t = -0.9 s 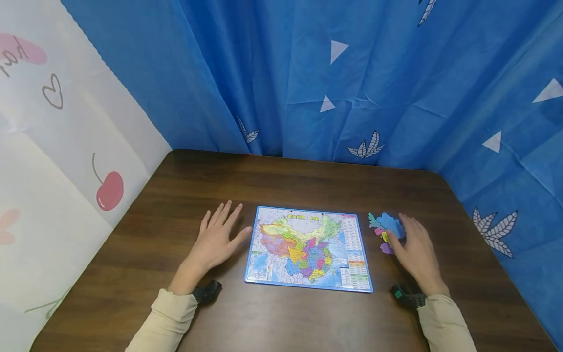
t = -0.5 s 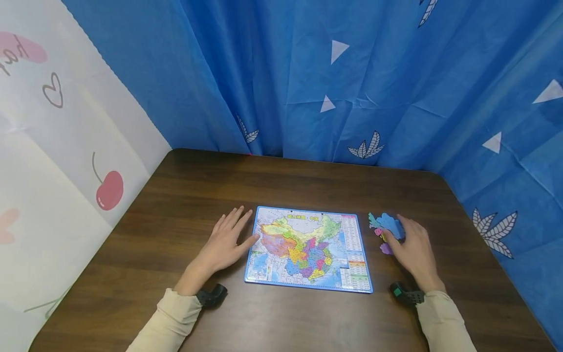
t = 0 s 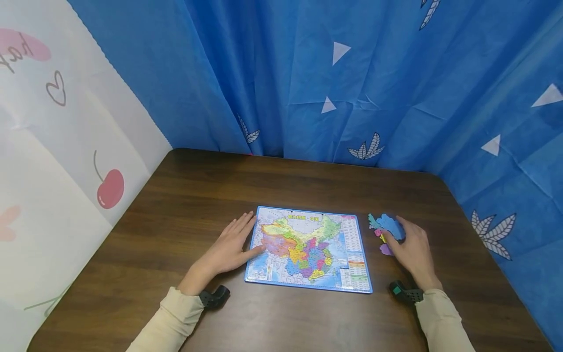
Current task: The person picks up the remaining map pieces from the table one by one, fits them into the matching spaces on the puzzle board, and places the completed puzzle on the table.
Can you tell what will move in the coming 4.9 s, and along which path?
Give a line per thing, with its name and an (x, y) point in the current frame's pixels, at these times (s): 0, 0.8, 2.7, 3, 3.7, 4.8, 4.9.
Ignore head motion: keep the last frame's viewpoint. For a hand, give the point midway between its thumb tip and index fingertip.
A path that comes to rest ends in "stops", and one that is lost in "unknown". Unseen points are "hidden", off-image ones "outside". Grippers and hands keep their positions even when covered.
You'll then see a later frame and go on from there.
large blue map piece: (390, 226) (388, 226) (370, 219) (364, 218) (354, 219) (347, 224) (346, 223)
right hand: (393, 225) (396, 226) (375, 220) (370, 218) (358, 220) (347, 224) (348, 223)

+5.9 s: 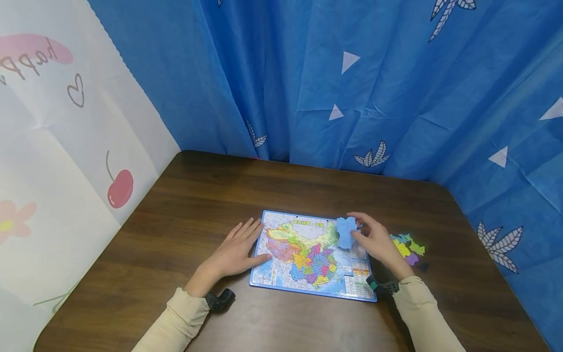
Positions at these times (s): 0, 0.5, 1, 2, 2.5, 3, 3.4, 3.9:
large blue map piece: (346, 232) (342, 233) (336, 230) (327, 226) (320, 226) (313, 225) (306, 226) (298, 225)
right hand: (351, 225) (349, 225) (341, 230) (335, 228) (327, 228) (320, 228) (313, 227) (303, 228)

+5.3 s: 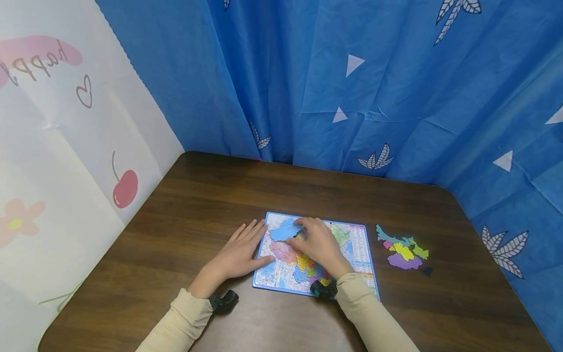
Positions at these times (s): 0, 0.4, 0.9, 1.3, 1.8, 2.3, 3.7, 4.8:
right hand: (290, 234) (289, 235) (288, 238) (287, 239) (287, 241) (287, 242) (294, 242) (313, 241)

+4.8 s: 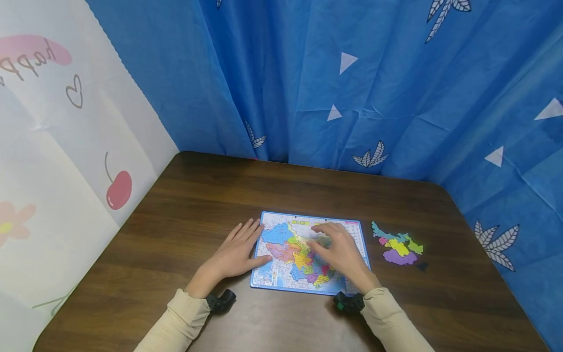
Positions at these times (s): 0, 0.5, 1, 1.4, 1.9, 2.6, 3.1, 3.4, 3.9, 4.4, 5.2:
right hand: (309, 239) (319, 240) (330, 242) (342, 243) (354, 241) (372, 238) (382, 238) (387, 239) (393, 243) (393, 247) (396, 248)

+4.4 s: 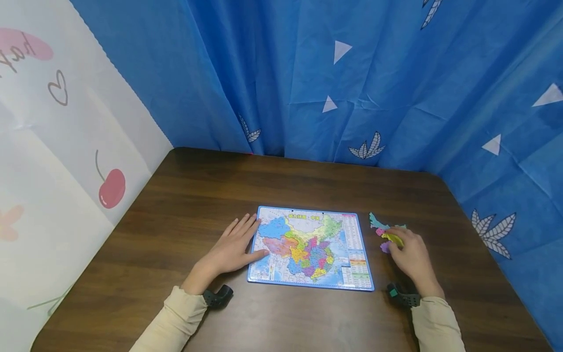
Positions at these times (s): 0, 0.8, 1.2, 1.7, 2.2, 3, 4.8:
yellow map piece: (394, 239) (389, 239) (387, 240) (381, 239) (378, 238) (375, 238) (362, 229)
right hand: (390, 239) (393, 241) (391, 242) (386, 244) (385, 244) (378, 241) (365, 232)

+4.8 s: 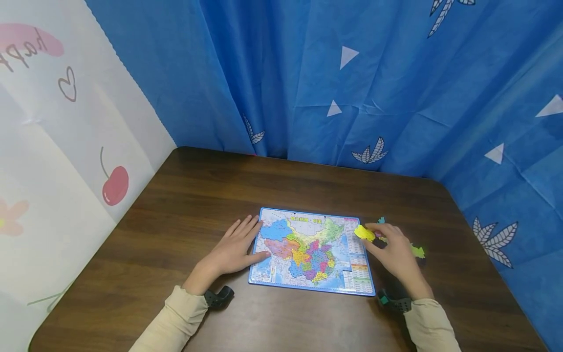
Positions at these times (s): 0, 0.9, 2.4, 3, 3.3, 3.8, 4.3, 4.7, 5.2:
yellow map piece: (365, 234) (350, 230) (331, 228) (325, 227) (322, 227) (318, 226) (312, 225) (309, 223) (307, 224)
right hand: (367, 237) (351, 233) (330, 231) (323, 230) (320, 231) (316, 230) (310, 230) (308, 228) (305, 227)

